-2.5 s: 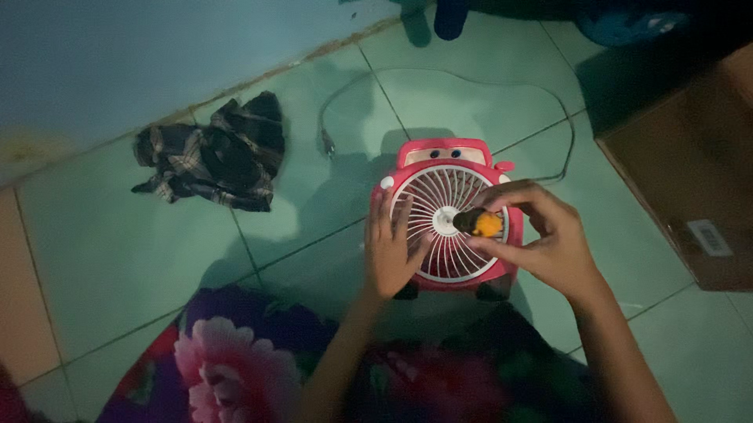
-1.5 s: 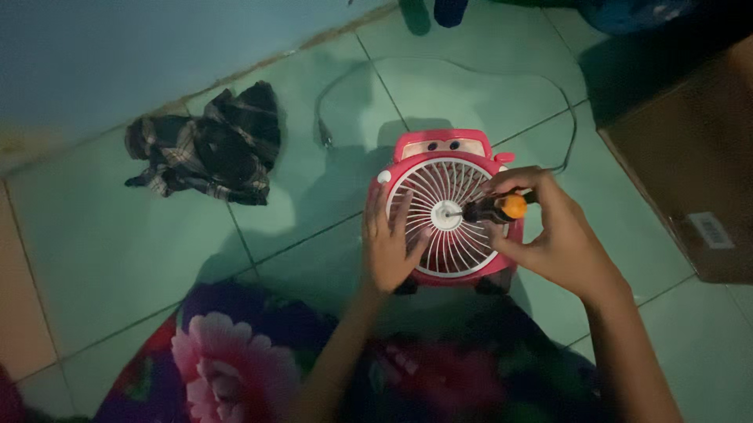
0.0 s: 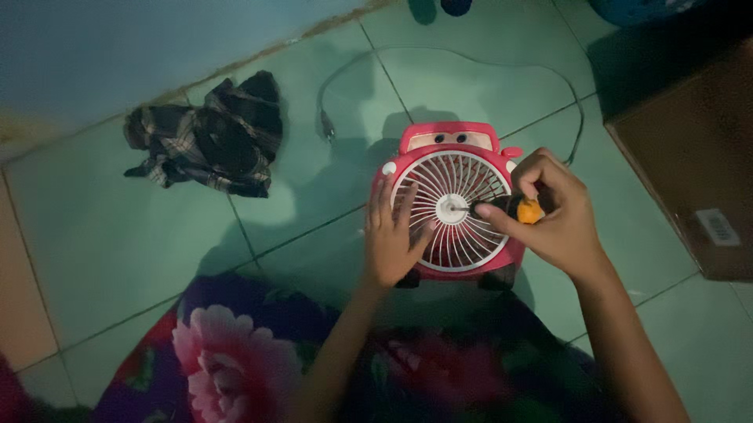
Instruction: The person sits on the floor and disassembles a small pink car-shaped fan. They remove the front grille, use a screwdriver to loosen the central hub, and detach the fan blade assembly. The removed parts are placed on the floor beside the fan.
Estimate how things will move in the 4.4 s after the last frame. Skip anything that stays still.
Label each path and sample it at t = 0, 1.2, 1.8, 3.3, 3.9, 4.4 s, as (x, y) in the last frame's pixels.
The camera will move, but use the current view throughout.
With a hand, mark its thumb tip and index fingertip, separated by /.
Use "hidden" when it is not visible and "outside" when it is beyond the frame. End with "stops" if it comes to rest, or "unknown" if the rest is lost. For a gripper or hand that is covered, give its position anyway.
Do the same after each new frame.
black and orange screwdriver: (500, 209) (496, 199) (488, 196) (489, 200) (495, 184) (500, 191)
right hand: (482, 214)/(528, 199) (488, 208)/(526, 166) (481, 203)/(512, 179) (492, 196)/(498, 177) (520, 186)/(511, 161) (502, 189)/(530, 157)

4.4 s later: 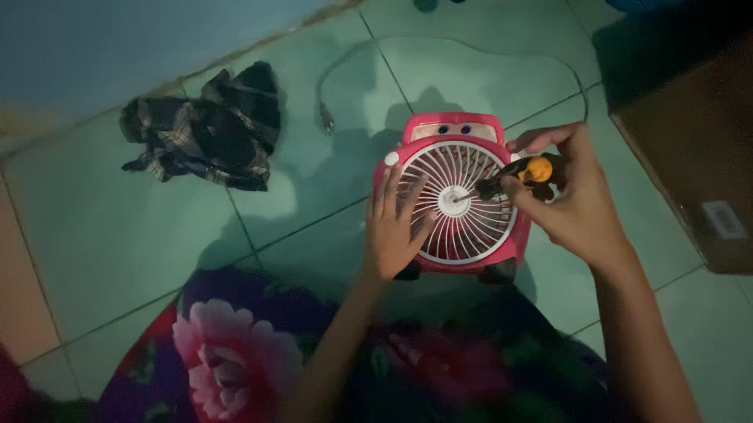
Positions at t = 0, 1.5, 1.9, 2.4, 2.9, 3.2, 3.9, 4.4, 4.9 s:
black and orange screwdriver: (506, 183) (505, 205) (508, 209) (516, 209) (533, 211) (553, 204) (585, 155) (559, 154) (574, 146)
left hand: (435, 216)/(423, 177) (434, 217)/(422, 178) (435, 218)/(425, 181) (434, 220)/(425, 182) (436, 220)/(421, 190) (429, 212)/(415, 210) (419, 177)/(411, 170) (422, 100)/(415, 83) outside
right hand: (507, 181)/(537, 149) (518, 226)/(519, 209) (515, 198)/(531, 188) (498, 214)/(516, 203) (511, 210)/(525, 206) (530, 198)/(540, 199) (579, 183)/(588, 162) (546, 184)/(553, 164) (544, 116)/(546, 91)

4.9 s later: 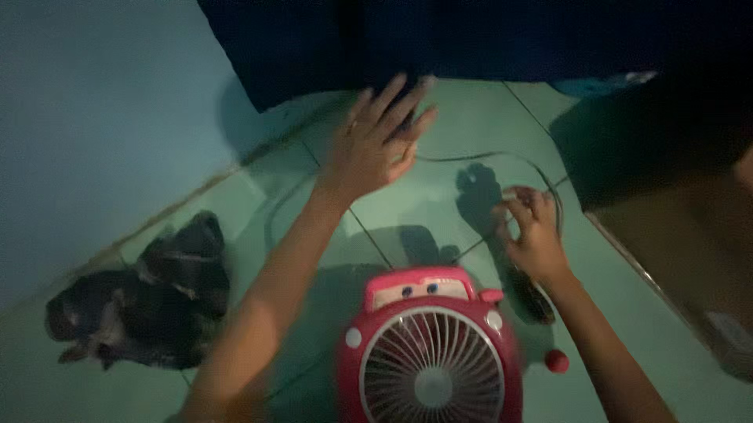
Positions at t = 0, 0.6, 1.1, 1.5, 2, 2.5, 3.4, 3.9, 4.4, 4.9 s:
small metal spring: (352, 155) (352, 155) (352, 155) (347, 154) (360, 160) (464, 160) (572, 318) (575, 304) (578, 291) (581, 277)
dark blue hanging cloth: (400, 38) (385, 13) (376, 24) (377, 26) (383, 14) outside (301, 134) stops
left hand: (412, 144)/(434, 114) (346, 19)/outside (354, 53)/(380, 15) (353, 48)/(378, 8) (341, 35)/(378, 6) (364, 105)/(374, 67) (429, 339)/(420, 299) (413, 333)/(409, 299) (410, 336)/(409, 306) (409, 331)/(406, 306)
right hand: (504, 231)/(501, 208) (426, 128)/(431, 107) (427, 103)/(426, 89) (360, 166)/(360, 161) (364, 166)/(371, 167) (470, 171)/(471, 163) (582, 330)/(581, 316) (586, 333)/(590, 320) (589, 326)/(592, 318) (603, 334)/(602, 324)

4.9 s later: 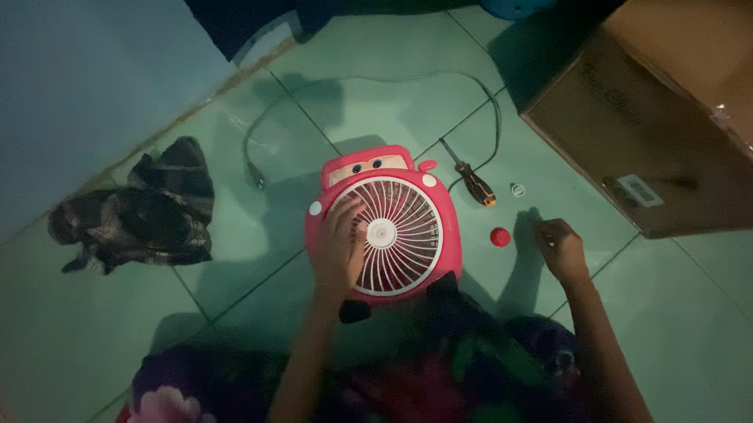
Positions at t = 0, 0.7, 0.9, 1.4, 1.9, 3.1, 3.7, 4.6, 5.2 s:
small metal spring: (518, 189) (513, 200) (511, 204) (498, 210) stops
right hand: (538, 234)/(537, 227) (533, 199)/(529, 187) (528, 207)/(525, 201) (530, 237)/(531, 229) (526, 244)/(520, 232) (518, 243)/(523, 234) (526, 240)/(526, 231) (511, 226)/(518, 217) (520, 236)/(521, 230)

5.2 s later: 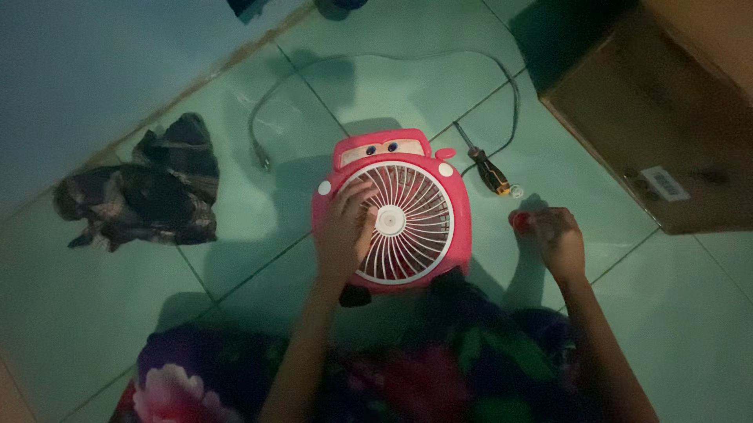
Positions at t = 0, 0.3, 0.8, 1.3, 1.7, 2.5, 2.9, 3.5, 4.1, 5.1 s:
small white plastic hub ring: (391, 220) (391, 220) (391, 220) (391, 220) (388, 218) (389, 222) (389, 219) (414, 205) (441, 216) (474, 205)
left hand: (373, 210)/(372, 192) (373, 211)/(372, 192) (371, 212)/(373, 193) (334, 211)/(365, 196) (346, 205)/(358, 185) (374, 209)/(379, 195) (370, 210)/(375, 191) (380, 214)/(376, 191) (389, 219)/(375, 189) (376, 211)/(373, 185)
right hand: (533, 223)/(534, 216) (528, 227)/(537, 215) (545, 190)/(530, 224) (419, 223)/(414, 206) (386, 232)/(394, 208) (391, 234)/(394, 208) (381, 235)/(394, 210) (420, 214)/(414, 200) (442, 231)/(445, 202) (485, 203)/(477, 197)

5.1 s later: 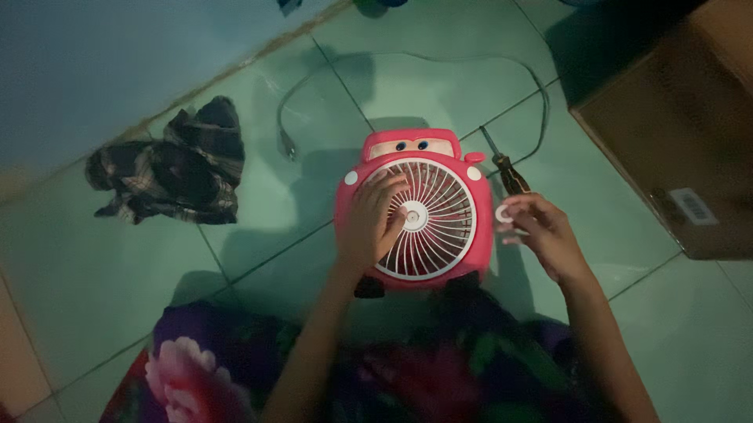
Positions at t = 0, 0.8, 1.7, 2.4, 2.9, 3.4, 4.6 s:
small white plastic hub ring: (504, 214) (534, 214) (538, 217) (528, 222) (532, 223) (531, 225) hidden
right hand: (514, 212)/(506, 205) (528, 229)/(523, 214) (538, 223)/(544, 213) (525, 228)/(533, 210) (526, 234)/(525, 223) (527, 235)/(526, 221) (507, 229)/(520, 217)

